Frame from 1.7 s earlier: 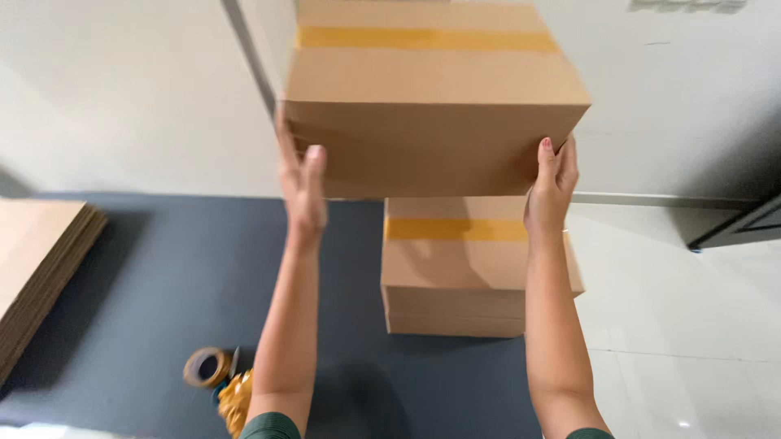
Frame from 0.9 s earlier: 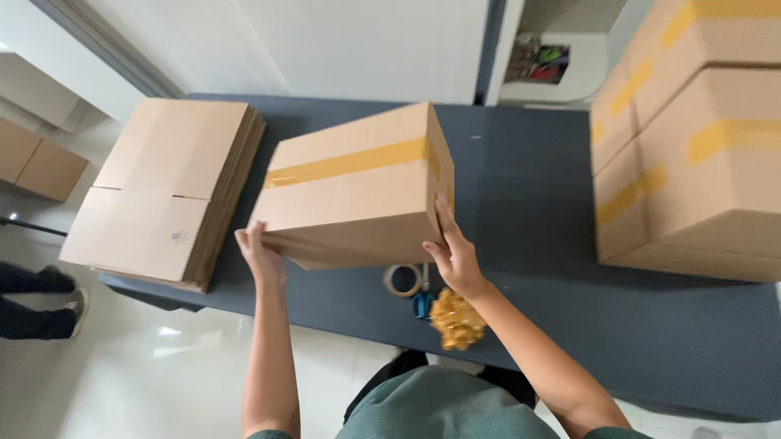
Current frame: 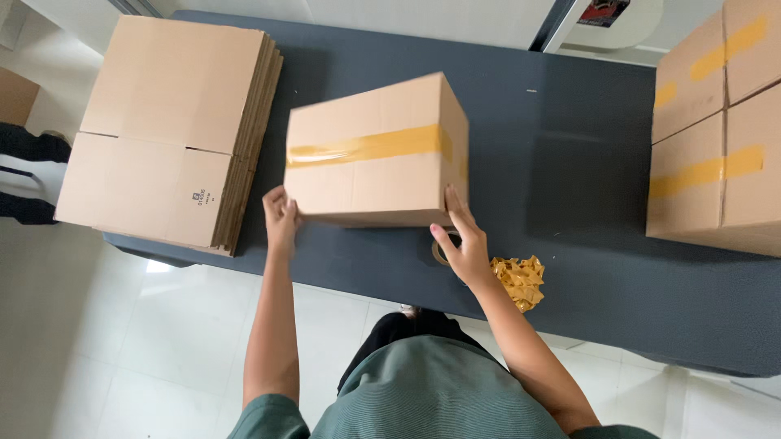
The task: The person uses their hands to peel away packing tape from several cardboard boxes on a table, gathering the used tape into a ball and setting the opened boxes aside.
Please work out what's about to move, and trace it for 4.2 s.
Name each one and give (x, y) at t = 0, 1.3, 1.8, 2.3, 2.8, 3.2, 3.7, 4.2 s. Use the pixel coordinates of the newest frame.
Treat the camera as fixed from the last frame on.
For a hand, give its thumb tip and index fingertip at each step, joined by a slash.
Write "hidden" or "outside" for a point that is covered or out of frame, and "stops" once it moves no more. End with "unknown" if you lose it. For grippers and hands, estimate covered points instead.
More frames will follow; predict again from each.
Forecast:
cardboard box: (376, 152) (353, 173) (354, 173) (356, 174) (359, 176) (347, 178) (376, 173) (348, 199)
strip of yellow packing tape: (369, 146) (331, 172) (333, 173) (330, 171) (329, 175) (302, 163) (297, 169) (364, 200)
strip of yellow packing tape: hidden (406, 180) (406, 180) (406, 180) (406, 180) (406, 180) (455, 195) hidden
left hand: (291, 199)/(281, 190) (320, 164)/(336, 159) (324, 165)/(341, 160) (317, 164)/(325, 167) (336, 158)/(334, 162) (287, 154)/(291, 154) (314, 199)/(314, 202) (288, 217)/(265, 206)
right hand: (434, 222)/(451, 186) (332, 248)/(298, 237) (327, 244)/(295, 233) (329, 245)/(297, 234) (313, 207)/(324, 177) (310, 175)/(321, 178) (319, 180)/(330, 182) (442, 223)/(440, 224)

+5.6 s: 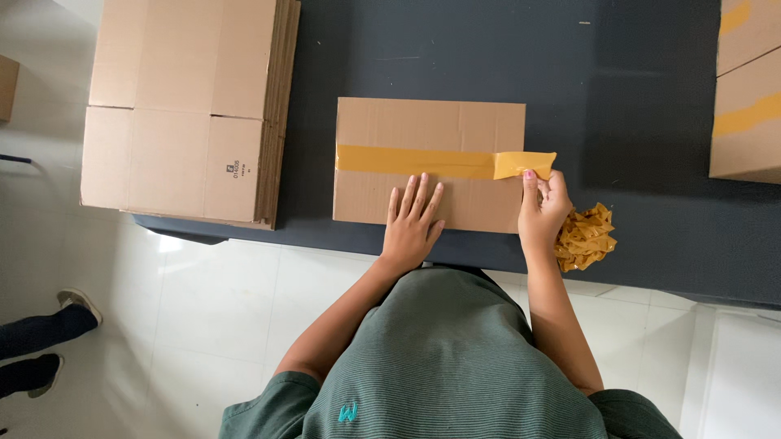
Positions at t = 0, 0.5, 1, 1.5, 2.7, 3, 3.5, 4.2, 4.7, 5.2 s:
strip of yellow packing tape: (442, 162) (437, 157) (395, 167) (264, 154) (234, 146) (296, 157) (332, 188) (549, 221) (621, 242) (587, 243)
ball of crumpled yellow tape: (585, 237) (585, 237) (585, 237) (585, 237) (585, 237) (585, 237) (585, 237) (585, 237) (582, 237) (565, 235)
left hand: (443, 220)/(443, 186) (444, 223)/(442, 187) (422, 216)/(421, 185) (338, 165)/(320, 159) (288, 168)/(322, 159) (273, 157)/(296, 146) (308, 194)/(302, 165) (532, 216)/(546, 206) (608, 265)/(640, 225) (559, 256)/(576, 216)
right hand: (532, 169)/(530, 174) (513, 157)/(503, 169) (448, 183)/(438, 187) (284, 177)/(273, 163) (253, 149)/(260, 145) (276, 150)/(287, 147) (341, 161)/(343, 155) (570, 209)/(579, 213) (619, 235)/(632, 234) (583, 251)/(605, 242)

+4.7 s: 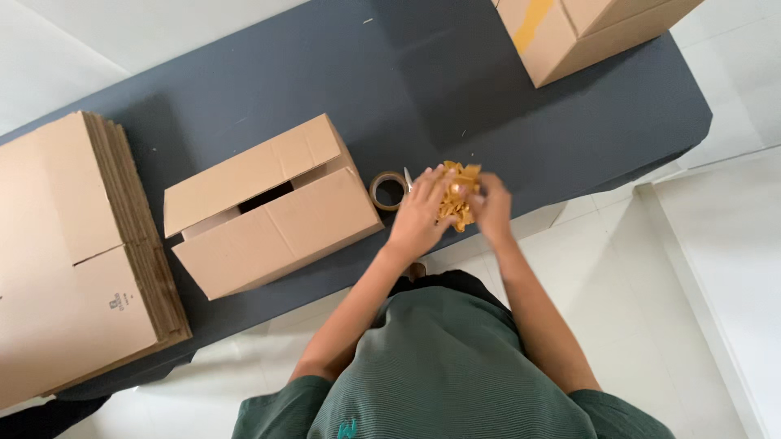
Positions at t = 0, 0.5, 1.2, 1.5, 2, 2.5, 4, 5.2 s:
cardboard box: (271, 207) (271, 207) (271, 207) (271, 207) (271, 207) (272, 207) (266, 224) (267, 213)
strip of yellow packing tape: hidden hidden hidden hidden hidden hidden (267, 223) (181, 240)
left hand: (457, 215)/(454, 170) (447, 222)/(439, 182) (456, 221)/(468, 169) (454, 225)/(465, 167) (411, 240)/(400, 211) (213, 300)/(219, 293) (193, 240)/(191, 242) (210, 250)/(228, 245)
right hand: (459, 184)/(472, 176) (453, 210)/(469, 191) (458, 220)/(468, 173) (462, 225)/(468, 188) (483, 221)/(503, 197) (396, 221)/(395, 210) (318, 191)/(335, 171) (226, 221)/(224, 185)

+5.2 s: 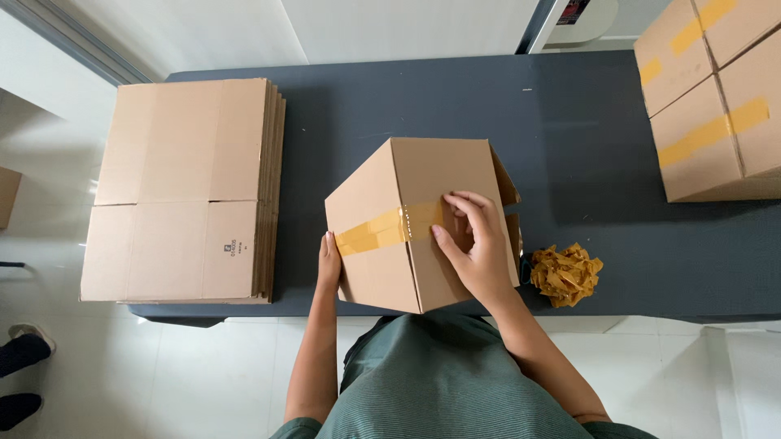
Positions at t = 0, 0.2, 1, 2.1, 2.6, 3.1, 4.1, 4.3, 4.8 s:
cardboard box: (417, 224) (419, 223) (417, 217) (413, 219) (415, 225) (381, 213) (397, 234) stops
strip of yellow packing tape: (388, 228) (387, 226) (391, 217) (390, 224) (384, 230) (388, 215) (383, 235) (365, 234) (267, 253)
left hand: (327, 233)/(338, 233) (330, 225)/(340, 227) (417, 253)/(394, 176) (417, 257)/(392, 183) (386, 249)/(376, 196) (312, 238)/(290, 237) (374, 264)/(318, 235) (375, 260)/(316, 234) (361, 256)/(296, 236)
right hand: (434, 227)/(446, 196) (439, 215)/(442, 199) (439, 198)/(438, 196) (435, 210)/(433, 215) (449, 216)/(438, 219) (499, 195)/(489, 193) (455, 216)/(448, 219) (419, 219)/(411, 225) (300, 236)/(304, 247)

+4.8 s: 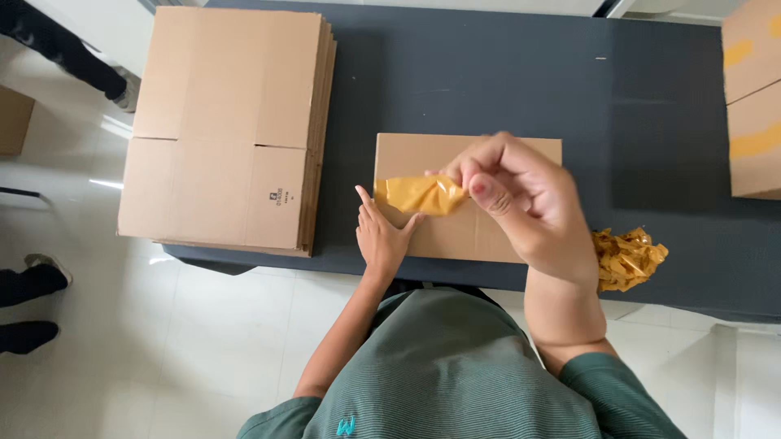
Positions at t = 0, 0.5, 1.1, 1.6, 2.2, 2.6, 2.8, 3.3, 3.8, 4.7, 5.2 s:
strip of yellow packing tape: (419, 194) (290, 172) (311, 167) (544, 157) (756, 282) (651, 276) (643, 265) (590, 249) (604, 236) hidden hidden
ball of crumpled yellow tape: (627, 259) (627, 259) (627, 259) (627, 259) (627, 259) (629, 268) (632, 266) (576, 247) (593, 240) (606, 248) (660, 242)
left hand: (426, 217)/(357, 189) (368, 199)/(366, 223) (317, 195)/(347, 189) (384, 204)/(378, 169) (676, 295)/(696, 246) (642, 283)/(618, 240) (653, 275)/(616, 247) (563, 234)/(554, 260) (572, 230)/(562, 235) (576, 247)/(573, 253) (633, 281)/(633, 266)
right hand: (467, 177)/(460, 192) (303, 129)/(307, 140) (279, 131)/(284, 139) (774, 103)/outside outside (686, 275)/(698, 280) (658, 270)/(661, 267) (627, 277)/(627, 265) (622, 258)/(630, 247) (699, 271)/(687, 265) (641, 252)/(697, 215)

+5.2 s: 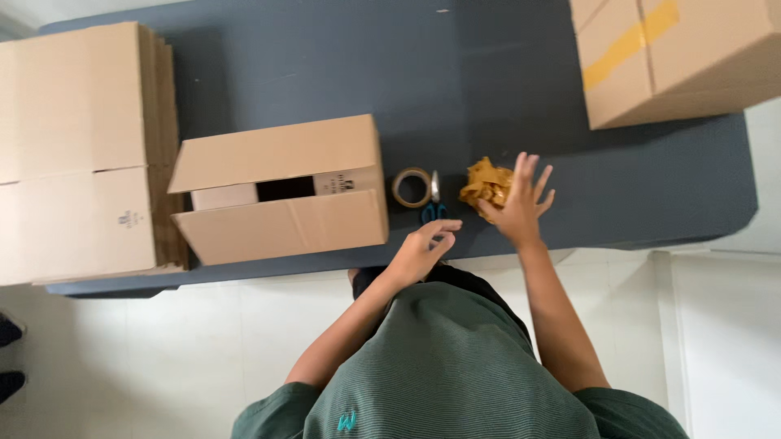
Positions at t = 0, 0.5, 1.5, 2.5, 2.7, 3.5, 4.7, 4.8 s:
cardboard box: (283, 189) (281, 189) (286, 196) (286, 192) (280, 189) (325, 155) (275, 188) (274, 189)
ball of crumpled yellow tape: (491, 189) (475, 193) stops
left hand: (449, 235)/(455, 219) (176, 212)/(185, 206) (256, 238)/(247, 241) (154, 252)/(166, 265) (150, 249)/(164, 264) (250, 267)/(238, 233) (182, 221)/(185, 211) (201, 233)/(221, 210)
right hand: (478, 201)/(517, 155) (366, 187)/(359, 175) (355, 258)/(363, 260) (328, 200)/(307, 214) (357, 187)/(351, 206) (398, 231)/(404, 216) (301, 182)/(304, 184) (272, 207)/(271, 206)

